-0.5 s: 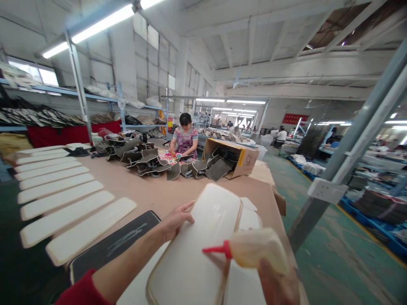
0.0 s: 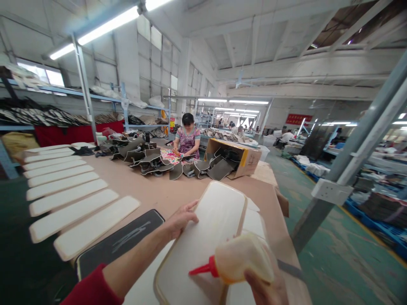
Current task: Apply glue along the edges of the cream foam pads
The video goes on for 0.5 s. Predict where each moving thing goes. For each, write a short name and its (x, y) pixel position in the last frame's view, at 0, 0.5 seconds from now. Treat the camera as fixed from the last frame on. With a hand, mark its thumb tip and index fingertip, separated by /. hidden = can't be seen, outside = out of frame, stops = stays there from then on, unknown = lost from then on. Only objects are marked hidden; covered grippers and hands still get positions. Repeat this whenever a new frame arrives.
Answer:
glue bottle with red nozzle: (239, 260) (256, 234)
right hand: (254, 253)/(254, 231) (263, 244)/(267, 230)

